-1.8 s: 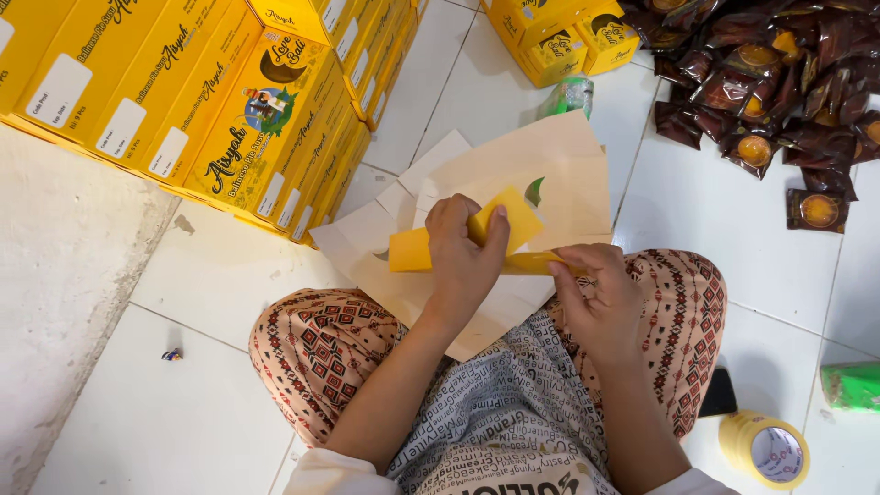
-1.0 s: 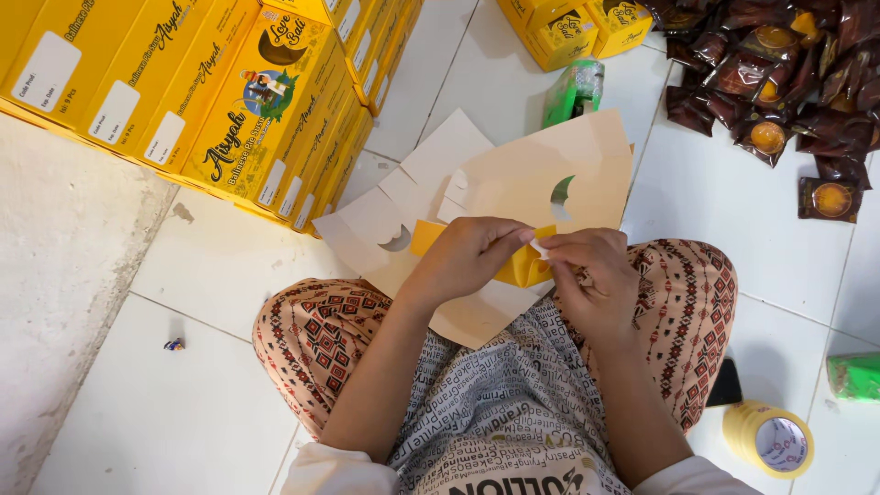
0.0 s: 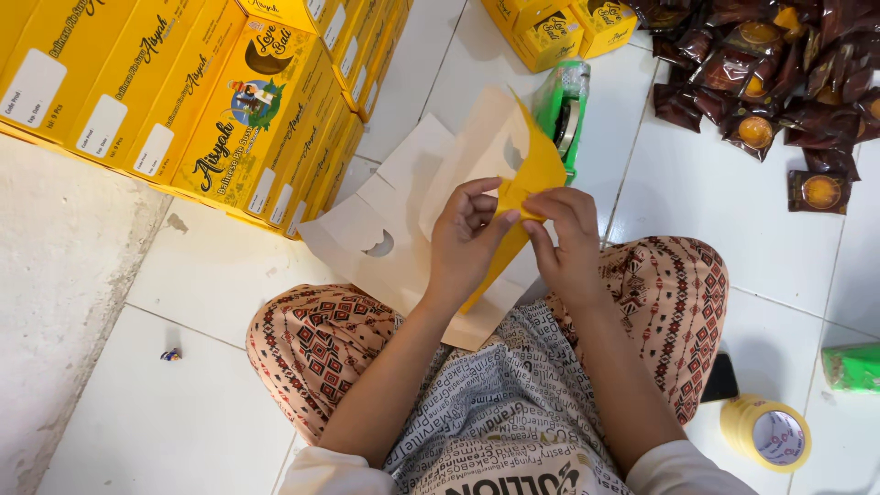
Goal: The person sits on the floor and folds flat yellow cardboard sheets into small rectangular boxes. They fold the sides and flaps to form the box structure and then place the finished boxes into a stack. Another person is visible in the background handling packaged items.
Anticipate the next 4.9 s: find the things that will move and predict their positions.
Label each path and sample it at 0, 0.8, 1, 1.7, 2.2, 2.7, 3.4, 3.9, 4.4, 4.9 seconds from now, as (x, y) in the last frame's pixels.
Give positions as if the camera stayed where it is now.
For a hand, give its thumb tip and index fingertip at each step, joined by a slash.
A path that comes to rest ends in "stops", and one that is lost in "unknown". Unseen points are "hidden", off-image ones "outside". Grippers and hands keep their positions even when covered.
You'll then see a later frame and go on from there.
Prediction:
yellow cardboard box blank: (506, 193) (516, 244) (506, 273) (507, 301) (545, 207) (517, 221) (534, 220) (545, 165) (472, 192) (498, 210)
left hand: (515, 219)/(500, 192) (445, 193)/(468, 220) (443, 188)/(463, 223) (407, 179)/(419, 204) (497, 288)/(492, 220) (522, 234)/(515, 230) (540, 262)/(548, 259) (573, 267)/(570, 261) (498, 229)/(454, 179) (540, 253)/(530, 220)
right hand: (528, 225)/(528, 210) (544, 251)/(634, 198) (562, 291)/(558, 211) (614, 230)/(593, 252) (586, 265)/(584, 220) (582, 255)/(583, 245) (550, 258)/(545, 261) (599, 233)/(626, 219) (518, 281)/(524, 257) (598, 217)/(598, 222)

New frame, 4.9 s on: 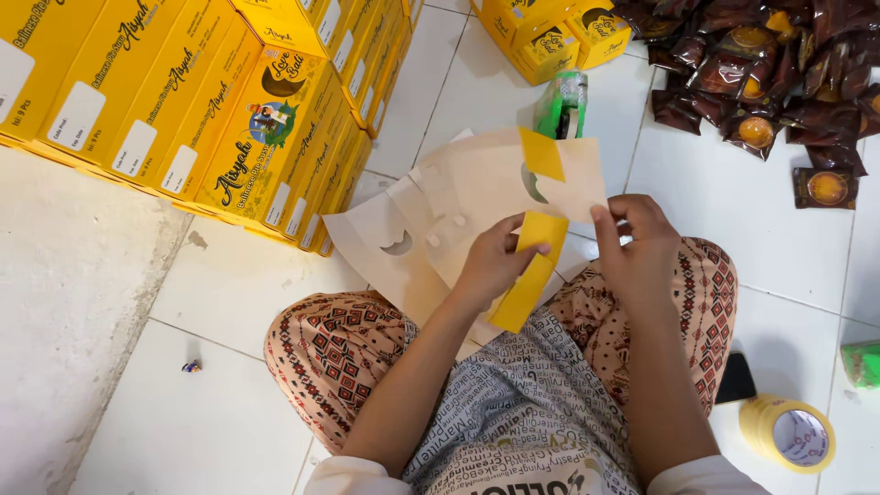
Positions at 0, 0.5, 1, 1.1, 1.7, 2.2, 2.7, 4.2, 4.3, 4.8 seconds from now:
yellow cardboard box blank: (502, 213) (461, 249) (473, 263) (477, 258) (463, 267) (464, 222) (448, 251) (517, 155) (518, 168) (483, 208)
left hand: (544, 252)/(534, 222) (527, 239)/(516, 249) (517, 243)/(511, 250) (496, 243)/(493, 248) (441, 253)/(446, 256) (445, 261)/(451, 264) (449, 263)/(457, 268) (524, 241)/(542, 222) (519, 252)/(549, 240) (523, 265)/(530, 252)
right hand: (598, 216)/(599, 220) (524, 265)/(546, 242) (576, 222)/(569, 227) (573, 223)/(568, 229) (566, 225)/(571, 226) (557, 237)/(554, 224) (547, 234)/(553, 224) (580, 236)/(591, 198) (578, 233)/(600, 199) (549, 254)/(532, 237)

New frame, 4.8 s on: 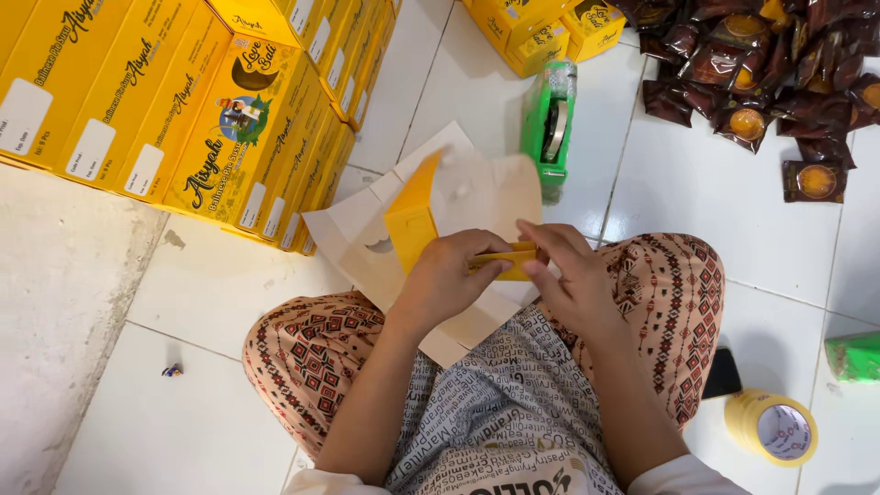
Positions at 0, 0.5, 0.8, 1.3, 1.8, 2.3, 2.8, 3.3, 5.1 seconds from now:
yellow cardboard box blank: (465, 213) (454, 233) (468, 237) (472, 249) (472, 252) (476, 258) (533, 233) outside outside
yellow cardboard box blank: (378, 254) (378, 254) (378, 254) (378, 254) (378, 254) (378, 254) (378, 254) (487, 191) (542, 220)
left hand: (507, 273)/(513, 259) (517, 293)/(521, 250) (523, 299)/(531, 255) (519, 297)/(527, 258) (523, 267)/(525, 250) (513, 264)/(517, 271) (488, 240)/(492, 235) (432, 195)/(429, 185) (377, 267)/(370, 259)
right hand: (532, 262)/(515, 243) (523, 269)/(518, 275) (523, 273)/(518, 280) (527, 274)/(521, 281) (532, 262)/(518, 256) (526, 260)/(514, 249) (573, 262)/(568, 275) (600, 1)/outside (512, 251)/(504, 233)

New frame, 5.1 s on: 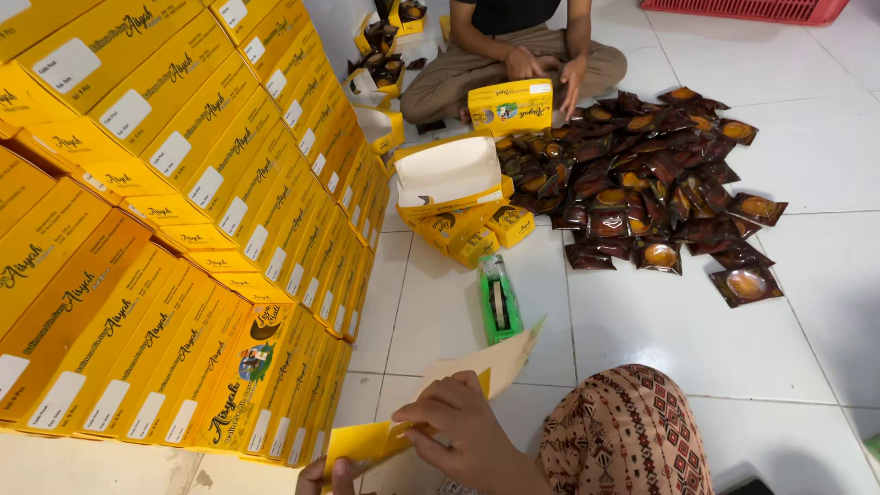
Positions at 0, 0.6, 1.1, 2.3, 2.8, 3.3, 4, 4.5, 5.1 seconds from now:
yellow cardboard box blank: (426, 406) (456, 424) (450, 438) (407, 349) (350, 407) (471, 402) (498, 401) (440, 469) outside
left hand: (342, 471)/(342, 466) (394, 486)/(411, 461) outside/(396, 469) (461, 484)/(461, 473) (418, 414)/(399, 391) (503, 434)/(488, 384) (519, 374)/(526, 381) (482, 424)/(514, 426) (479, 442)/(488, 446)
right hand: (410, 435)/(396, 423) (420, 477)/(418, 480) (416, 481)/(418, 491) (449, 438)/(461, 412) (456, 439)/(453, 395) (519, 378)/(520, 373) (535, 387)/(531, 389) (521, 427)/(517, 429) (507, 470)/(491, 456)

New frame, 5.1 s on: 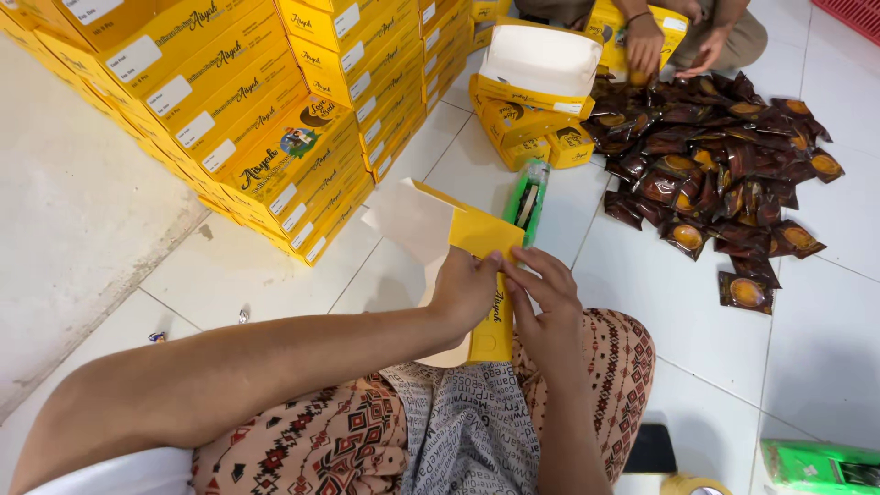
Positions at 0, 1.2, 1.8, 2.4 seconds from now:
yellow cardboard box blank: (454, 268) (482, 268) (502, 247) (498, 208)
left hand: (500, 257)/(502, 269) (560, 271)/(567, 262) (555, 246)/(546, 240) (546, 293)/(543, 260)
right hand: (513, 288)/(507, 270) (578, 265)/(574, 270) (533, 286)/(551, 241) (540, 296)/(558, 250)

